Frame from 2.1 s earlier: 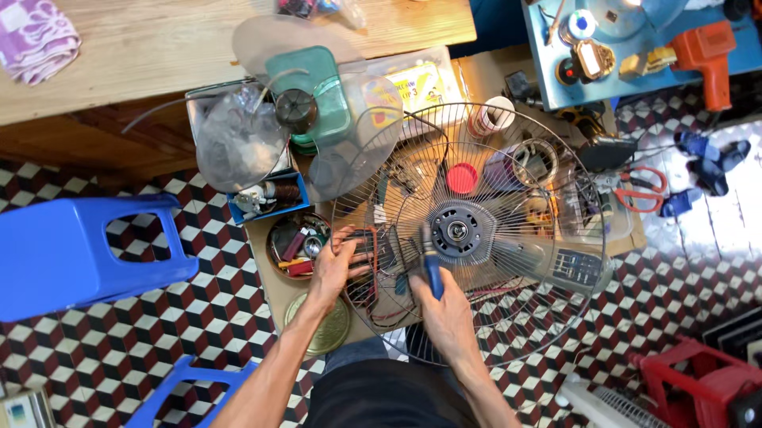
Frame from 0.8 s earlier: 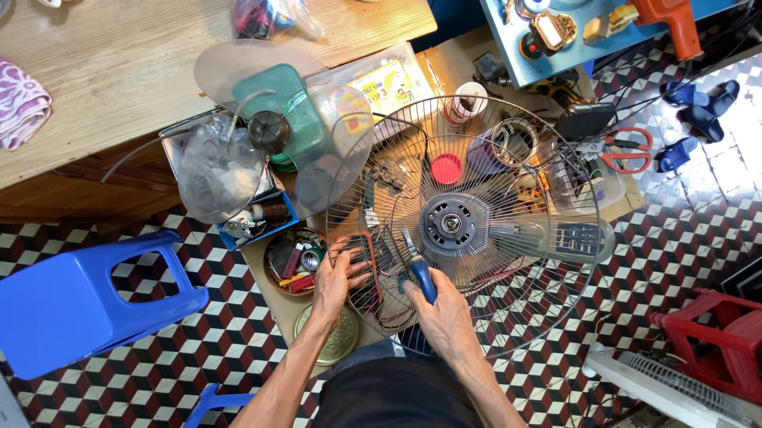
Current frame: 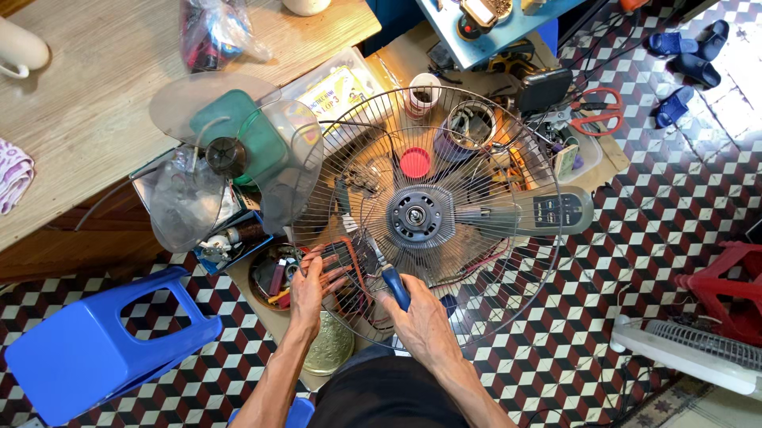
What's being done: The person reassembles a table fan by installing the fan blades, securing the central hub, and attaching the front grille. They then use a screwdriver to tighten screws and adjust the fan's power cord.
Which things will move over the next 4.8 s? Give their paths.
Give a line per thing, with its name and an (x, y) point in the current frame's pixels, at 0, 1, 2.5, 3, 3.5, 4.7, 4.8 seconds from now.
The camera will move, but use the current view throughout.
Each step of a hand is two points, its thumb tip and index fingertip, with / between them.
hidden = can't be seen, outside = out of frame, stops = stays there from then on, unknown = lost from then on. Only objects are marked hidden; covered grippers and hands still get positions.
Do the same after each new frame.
table fan body with rear wire grille: (420, 218) (417, 218) (444, 187) (431, 187) (428, 189) (392, 225) (390, 227)
blue-handled pliers: (389, 277) (389, 256) (546, 116) (544, 111) (544, 111) hidden hidden
left hand: (315, 258)/(323, 248) (311, 260)/(322, 249) (423, 193)/(417, 188) (432, 184)/(406, 194) (414, 195)/(394, 181) (341, 299)/(317, 299) (332, 300)/(312, 296)
right hand: (381, 295)/(394, 287) (382, 263)/(398, 254) (552, 134)/(550, 102) (553, 97)/(554, 82) (541, 90)/(536, 76) (381, 186)/(408, 167) (384, 196)/(404, 176)

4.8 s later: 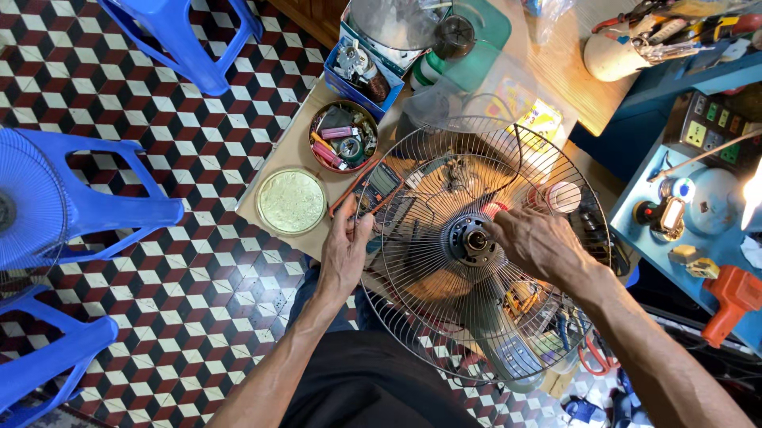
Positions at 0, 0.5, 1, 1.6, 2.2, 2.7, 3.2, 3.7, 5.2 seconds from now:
table fan body with rear wire grille: (474, 244) (468, 237) (470, 237) (469, 239) (485, 255) stops
translucent three-blade fan propeller: (454, 37) (454, 37) (452, 35) (541, 50) (570, 174) (579, 217) (721, 218) (518, 233) (503, 252)
left hand: (368, 217)/(352, 193) (398, 92)/(388, 90) (393, 1)/(396, 20) (422, 9)/(443, 3) (503, 129)/(517, 121) (497, 179)/(516, 164) (617, 183)/(633, 151) (458, 142)/(452, 126) (416, 213)/(426, 208)
right hand: (489, 224)/(507, 234) (494, 232)/(500, 243) (484, 235)/(495, 237) (486, 231)/(499, 234) (649, 342)/(604, 311) (630, 352)/(636, 324) (755, 393)/outside (633, 326)/(626, 301) (574, 345)/(567, 326)

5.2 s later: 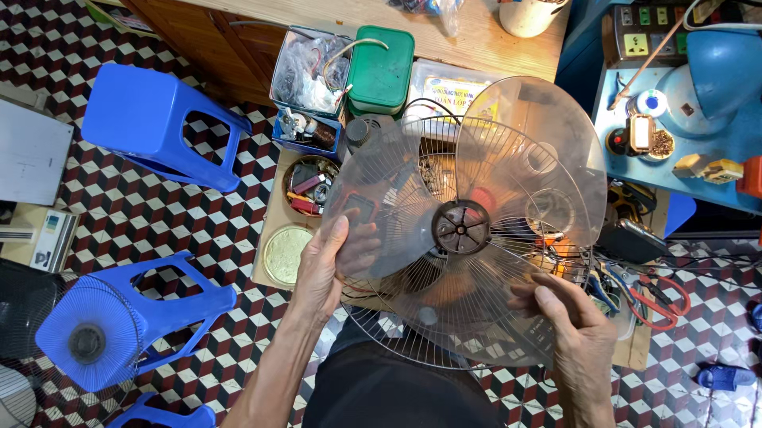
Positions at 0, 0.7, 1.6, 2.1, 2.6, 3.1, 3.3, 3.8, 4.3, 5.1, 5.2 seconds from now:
translucent three-blade fan propeller: (461, 227) (470, 254) (453, 233) (451, 227) (453, 238) (453, 236) (454, 237) (455, 240) (451, 242) (448, 237) (450, 235)
left hand: (340, 222)/(357, 214) (348, 268)/(361, 258) (358, 250)/(364, 244) (356, 247)/(363, 240) (355, 255)/(363, 249) (355, 249)/(363, 245) (354, 249)/(363, 244) (355, 248)/(363, 244) (359, 266)/(370, 275) (459, 247)/(446, 207) (457, 246)/(446, 210)
right hand: (544, 292)/(536, 276) (566, 310)/(561, 295) (535, 257)/(526, 250) (532, 250)/(524, 244) (535, 265)/(528, 257) (533, 263)/(527, 254) (535, 266)/(530, 258) (535, 273)/(529, 262) (535, 262)/(527, 250) (573, 270)/(569, 259) (588, 274)/(583, 264)

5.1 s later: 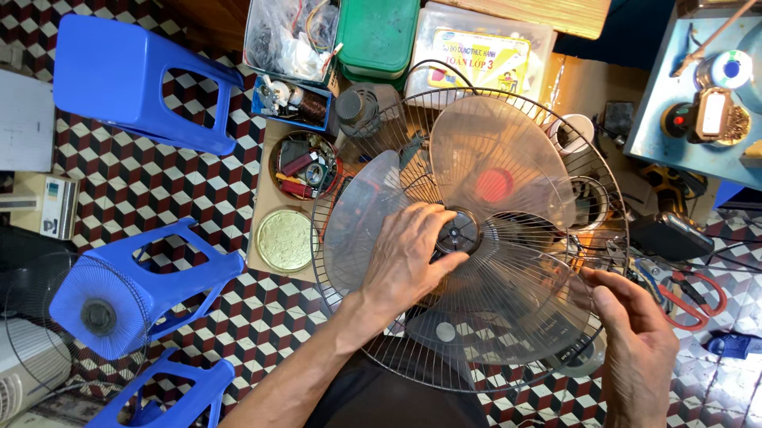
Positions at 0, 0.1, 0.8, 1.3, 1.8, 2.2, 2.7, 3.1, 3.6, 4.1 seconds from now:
translucent three-blade fan propeller: (455, 233) (456, 232) (459, 222) (453, 229) (453, 229) (453, 232) (450, 223) (450, 227) (447, 224) (444, 217)
left hand: (465, 259)/(451, 210) (463, 256)/(451, 213) (460, 250)/(453, 213) (262, 179)/(265, 172) (349, 230)/(355, 208) (465, 257)/(463, 236) (473, 237)/(463, 225) (471, 235)/(459, 232) (463, 219)/(443, 225) (459, 208)/(434, 223)
right hand: (604, 289)/(600, 272) (624, 298)/(618, 280) (607, 303)/(604, 296) (614, 342)/(620, 338) outside/(746, 415) (726, 327)/(721, 310) (733, 285)/(719, 272) (759, 261)/(746, 248) (677, 306)/(666, 295) (660, 289)/(646, 281)

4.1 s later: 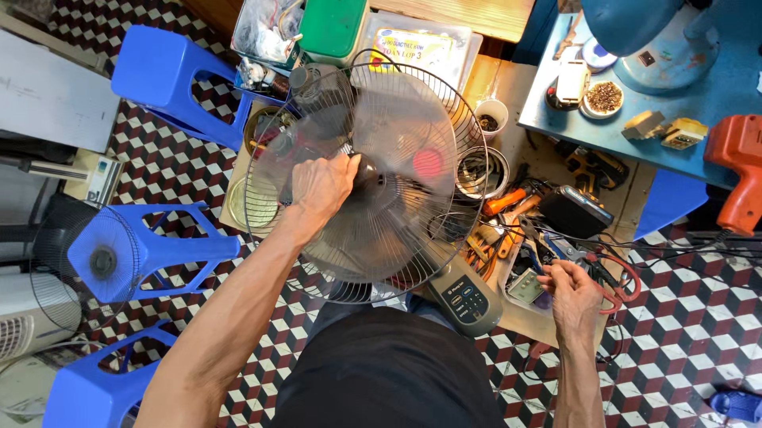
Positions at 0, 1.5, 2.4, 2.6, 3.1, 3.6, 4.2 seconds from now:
dark round blade locking cap: (300, 78) (300, 78) (293, 72) (298, 102) (353, 174) (339, 174) (339, 176)
left hand: (357, 159)/(340, 173) (251, 170)/(256, 164) (299, 79)/(293, 57) (295, 123)/(292, 90) (349, 193)/(357, 157) (345, 195)/(336, 147) (341, 195)/(359, 155)
right hand: (558, 265)/(553, 260) (458, 203)/(472, 194) (407, 292)/(438, 283) (388, 272)/(417, 263) (383, 261)/(412, 245) (377, 262)/(403, 246) (373, 260)/(398, 244)

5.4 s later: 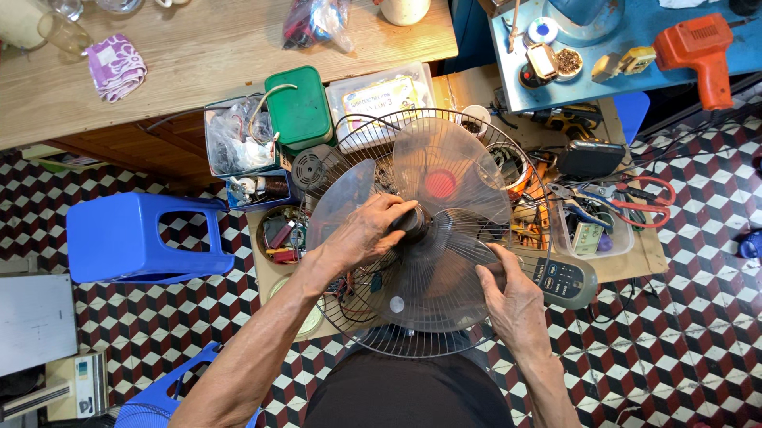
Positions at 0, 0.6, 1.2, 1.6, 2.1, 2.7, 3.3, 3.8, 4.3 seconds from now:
left hand: (402, 237)/(415, 203) (415, 241)/(394, 196) (413, 238)/(410, 206) (394, 191)/(374, 207) (370, 216)/(382, 177) (359, 215)/(368, 183) (418, 234)/(409, 204) (419, 234)/(409, 198) (415, 237)/(408, 204)
right hand: (482, 271)/(490, 246) (479, 273)/(489, 247) (479, 276)/(487, 250) (480, 275)/(487, 249) (479, 272)/(488, 247) (475, 277)/(483, 250) (474, 278)/(479, 268) (491, 203)/(503, 187) (455, 203)/(468, 204)

